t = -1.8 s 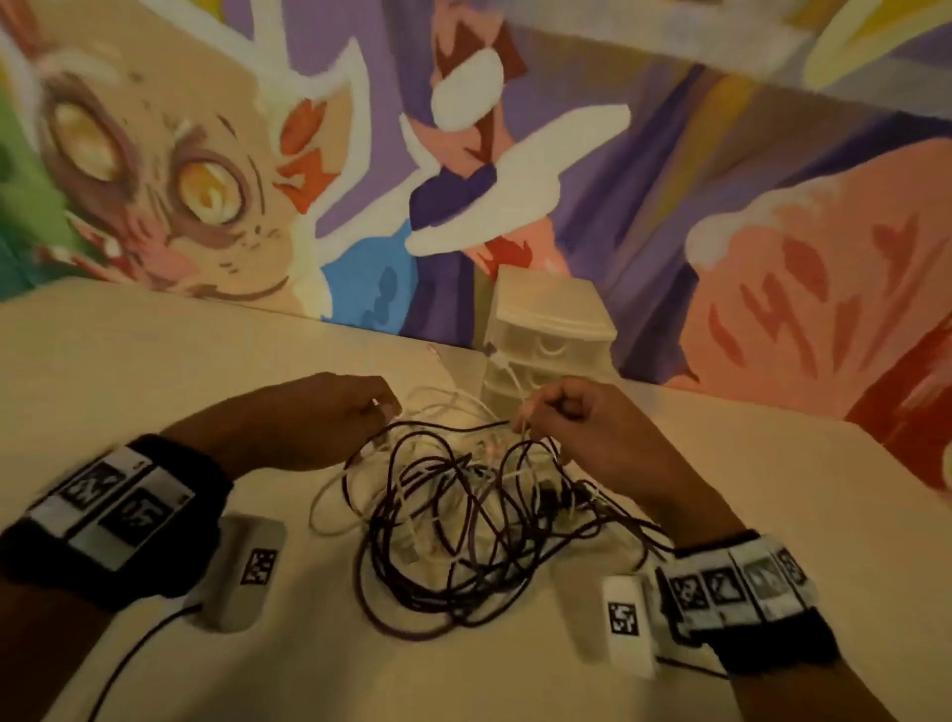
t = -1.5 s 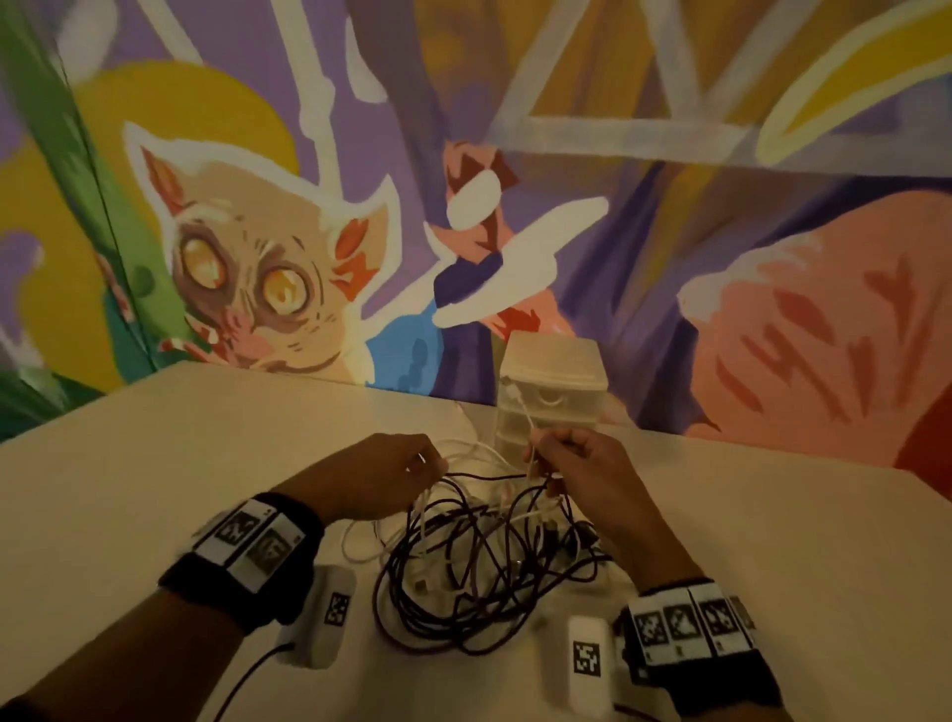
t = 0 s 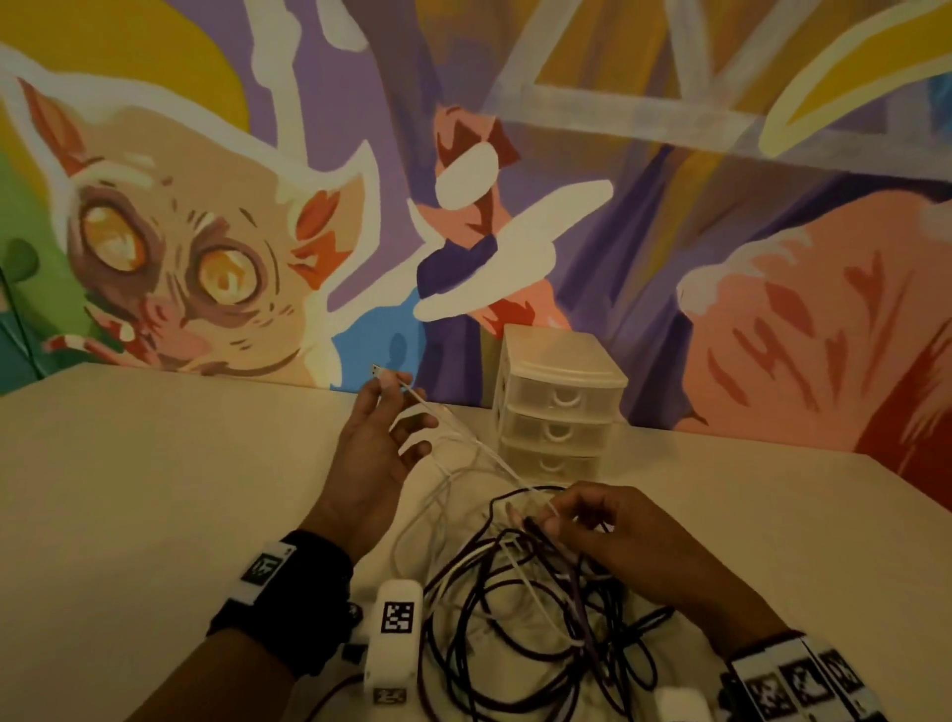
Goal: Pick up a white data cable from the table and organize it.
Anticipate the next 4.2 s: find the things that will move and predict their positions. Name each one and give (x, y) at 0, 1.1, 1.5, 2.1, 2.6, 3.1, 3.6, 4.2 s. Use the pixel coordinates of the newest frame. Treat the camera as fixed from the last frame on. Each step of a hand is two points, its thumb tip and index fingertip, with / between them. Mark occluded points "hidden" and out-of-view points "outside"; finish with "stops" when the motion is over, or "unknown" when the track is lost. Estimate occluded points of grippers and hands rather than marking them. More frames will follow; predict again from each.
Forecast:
white data cable: (483, 450) (505, 463) (550, 498) (537, 460) (539, 444) (569, 421) (574, 428) (555, 473)
left hand: (390, 376)/(413, 381) (403, 374)/(423, 401) (557, 497)/(555, 504) (516, 437)/(523, 447) (560, 489)/(532, 455) (528, 480)/(520, 490) (562, 490)/(535, 420) (556, 509)/(541, 509)
right hand: (549, 520)/(543, 522) (597, 456)/(592, 447) (575, 469)/(575, 453) (572, 495)/(554, 488) (560, 470)/(556, 483) (609, 392)/(598, 410) (584, 394)/(563, 401) (603, 461)/(606, 478)

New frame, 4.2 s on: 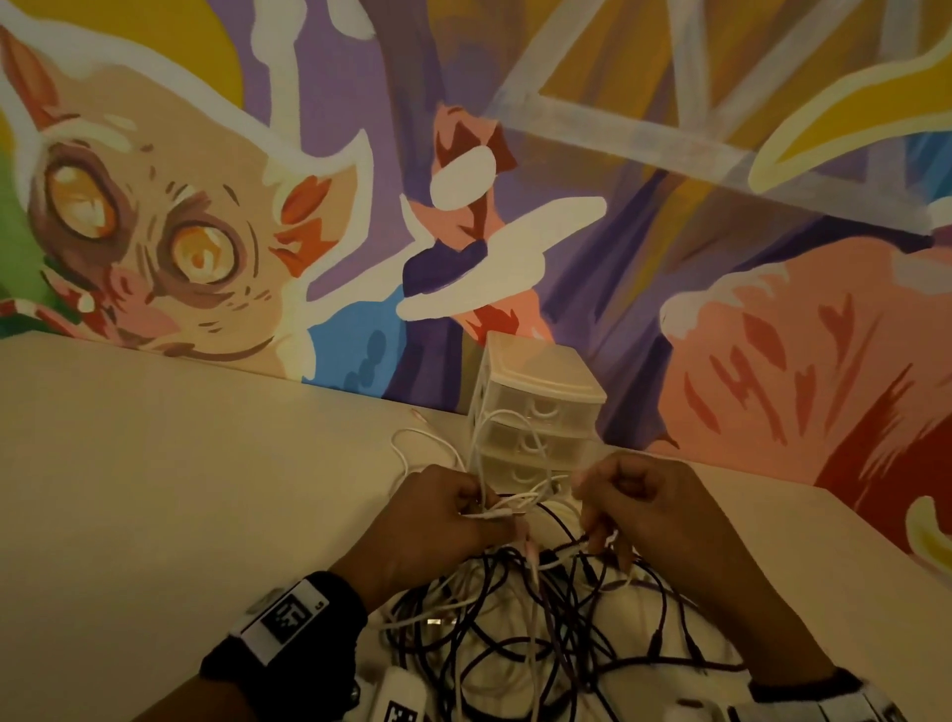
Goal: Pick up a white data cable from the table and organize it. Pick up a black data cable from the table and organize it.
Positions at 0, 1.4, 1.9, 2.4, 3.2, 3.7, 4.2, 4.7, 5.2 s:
white data cable: (528, 484) (577, 485) (604, 460) (698, 503) (545, 554) (572, 503) (500, 588) (408, 600) (409, 601)
thin black data cable: hidden hidden hidden hidden hidden hidden (530, 555) (536, 527) (602, 448)
left hand: (526, 521)/(510, 521) (500, 503)/(489, 520) (490, 511)/(478, 527) (471, 515)/(455, 541) (407, 298)/(434, 333) (381, 291)/(406, 309) (461, 457)/(470, 491) (469, 454)/(479, 476) (465, 465)/(474, 486)
right hand: (578, 475)/(580, 493) (562, 495)/(577, 539) (609, 399)/(609, 425) (741, 362)/(721, 378) (758, 528)/(744, 487) (665, 572)/(655, 606) (519, 505)/(539, 534) (520, 489)/(534, 503) (710, 357)/(685, 354)

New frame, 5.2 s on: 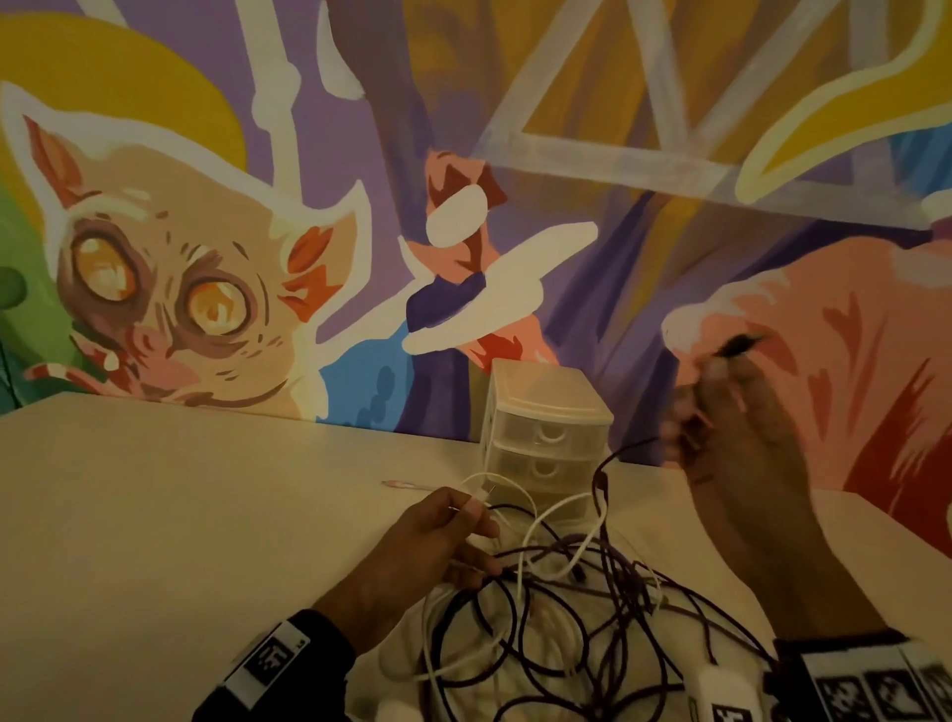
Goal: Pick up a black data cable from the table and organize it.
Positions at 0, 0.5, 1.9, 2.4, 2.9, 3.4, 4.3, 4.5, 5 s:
white data cable: (428, 640) (442, 625) (430, 584) (443, 614) (448, 640) (411, 601) (407, 630) (402, 630) (414, 649)
thin black data cable: (607, 473) (520, 516) (495, 537) (545, 493) (538, 522) (505, 506) (569, 372) (599, 327) (506, 480)
left hand: (476, 498)/(486, 517) (491, 493)/(498, 494) (343, 423)/(367, 434) (443, 450)/(441, 471) (492, 485)/(490, 489) (368, 421)/(367, 427) (427, 442)/(434, 450) (421, 443)/(431, 448) (464, 456)/(487, 488)
right hand: (705, 376)/(680, 375) (536, 523)/(548, 522) (563, 618)/(562, 615) (574, 510)/(574, 517) (549, 546)/(565, 530) (611, 602)/(619, 601) (616, 401)/(616, 431) (662, 359)/(646, 353) (526, 498)/(562, 491)

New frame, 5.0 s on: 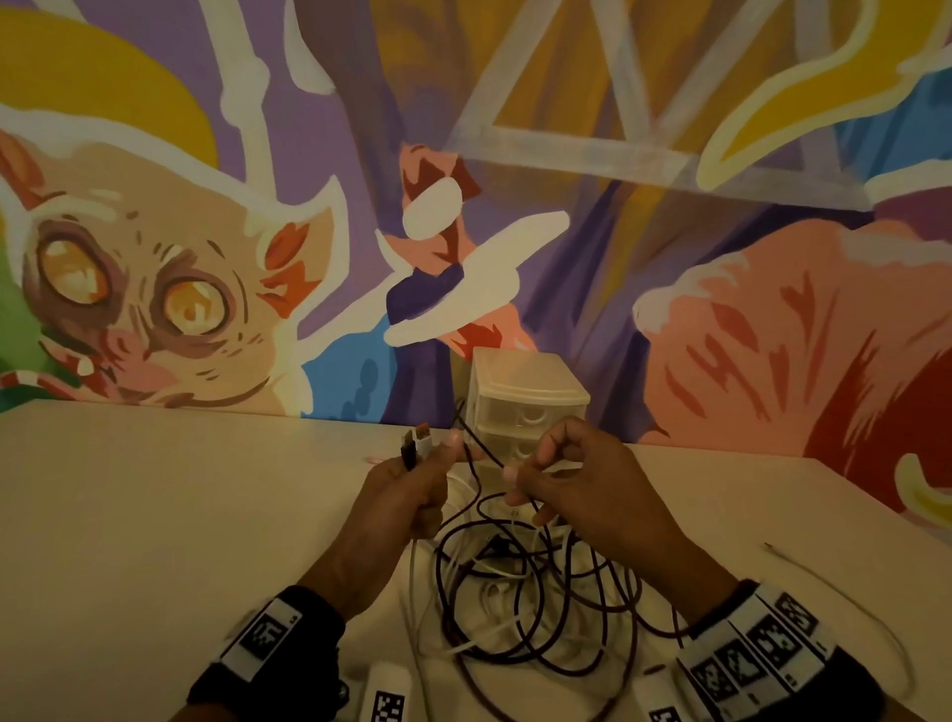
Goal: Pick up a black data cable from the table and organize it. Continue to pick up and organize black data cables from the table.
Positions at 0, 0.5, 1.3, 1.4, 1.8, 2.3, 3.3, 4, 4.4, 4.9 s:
white data cable: (412, 618) (412, 637) (400, 610) (398, 614) (399, 611) (400, 612) (511, 444) (597, 370) (777, 630) (479, 625)
thin black data cable: (491, 459) (474, 472) (482, 456) (480, 463) (534, 384) (529, 418) (513, 465) (637, 368) (824, 629) outside
left hand: (451, 438)/(473, 467) (395, 417)/(416, 448) (364, 422)/(393, 432) (361, 423)/(390, 434) (388, 427)/(412, 443) (392, 422)/(420, 439) (509, 219)/(518, 277) (274, 219)/(299, 262) (456, 380)/(460, 421) (444, 420)/(464, 462)
right hand: (511, 474)/(544, 466) (557, 528)/(544, 516) (565, 556)/(570, 541) (590, 569)/(592, 554) (654, 375)/(640, 368) (615, 400)/(598, 401) (473, 503)/(482, 457) (810, 383)/(807, 419) (876, 569)/(903, 593) (501, 650)/(535, 663)

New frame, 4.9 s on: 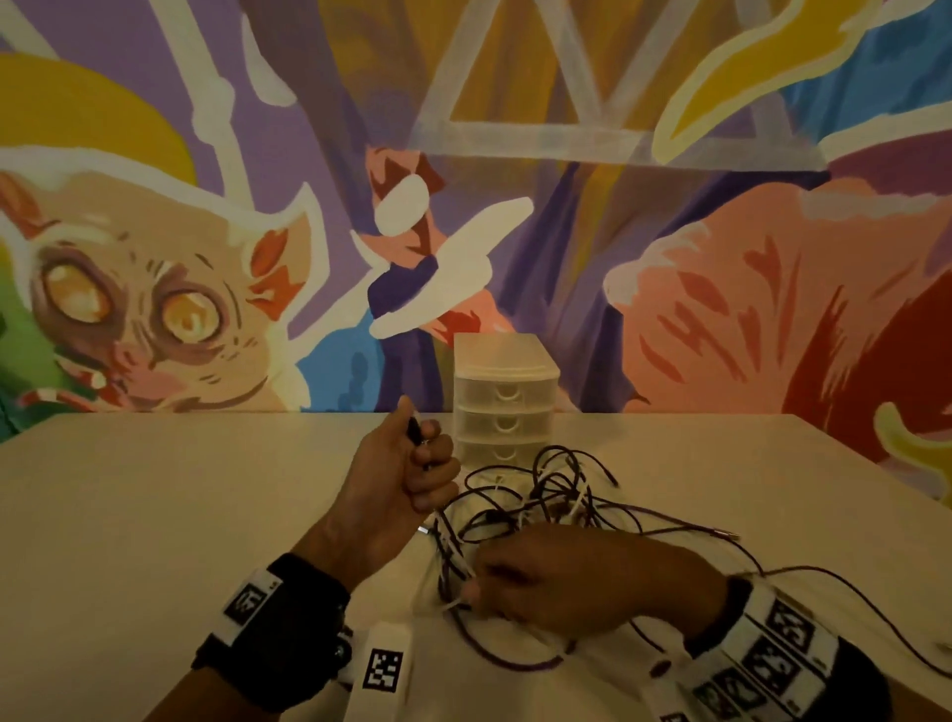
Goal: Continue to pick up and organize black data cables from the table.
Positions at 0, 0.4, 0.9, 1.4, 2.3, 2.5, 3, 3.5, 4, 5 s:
white data cable: (451, 573) (401, 602) (391, 622) (397, 624) (379, 607) (384, 603) (388, 595) (401, 601) (412, 603) (407, 574)
thin black data cable: (573, 648) (471, 676) (447, 655) (445, 648) (414, 648) (410, 641) (406, 610) (417, 616) (423, 618) (430, 611)
thick black braided cable: (483, 551) (483, 551) (483, 551) (466, 577) (455, 401) (486, 401) (453, 576) (451, 582) (456, 583) (448, 517)
left hand: (413, 401)/(430, 436) (404, 444)/(405, 487) (361, 452)/(363, 488) (353, 466)/(372, 470) (360, 468)/(375, 476) (371, 466)/(385, 478) (384, 444)/(415, 476) (410, 457)/(439, 468) (437, 451)/(457, 468) (338, 438)/(367, 450)
right hand: (467, 590)/(501, 602) (437, 614)/(457, 638) (443, 521)/(457, 524) (429, 518)/(435, 512) (570, 231)/(559, 240) (689, 153)/(668, 175) (489, 493)/(460, 482) (470, 505)/(474, 499) (460, 511)/(479, 510) (476, 480)/(458, 487)

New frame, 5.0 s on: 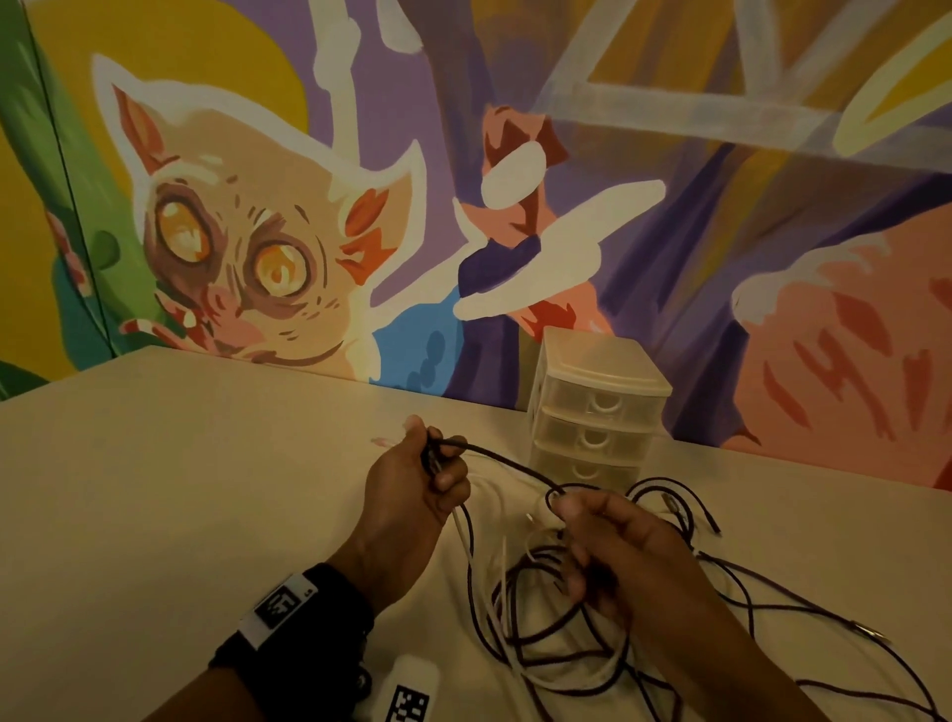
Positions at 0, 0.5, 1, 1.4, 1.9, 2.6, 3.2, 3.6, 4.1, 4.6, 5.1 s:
white data cable: (469, 595) (471, 615) (465, 632) (461, 635) (415, 604) (389, 563) (405, 578) (413, 588) (412, 587) (416, 611) (414, 613)
thin black data cable: (491, 648) (479, 638) (479, 639) (473, 628) (441, 606) (443, 615) (395, 606) (400, 616) (393, 612) (389, 636) (406, 663)
thick black braided cable: (543, 551) (534, 577) (508, 542) (476, 566) (520, 398) (643, 349) (576, 440) (552, 416) (616, 321) (536, 438) (510, 488)
left hand: (413, 421)/(444, 441) (396, 421)/(425, 438) (385, 414)/(419, 441) (380, 407)/(412, 429) (330, 398)/(355, 419) (331, 400)/(355, 426) (439, 386)/(464, 430) (464, 403)/(478, 421) (453, 400)/(473, 411) (511, 437)/(514, 438) (490, 420)/(474, 468)
right hand: (575, 506)/(546, 508) (567, 595)/(541, 545) (586, 531)/(590, 515) (478, 567)/(457, 533) (516, 391)/(494, 410) (648, 358)/(684, 429) (609, 429)/(611, 431) (565, 480)/(573, 468) (702, 324)/(693, 315) (542, 489)/(595, 464) (552, 543)/(557, 530)

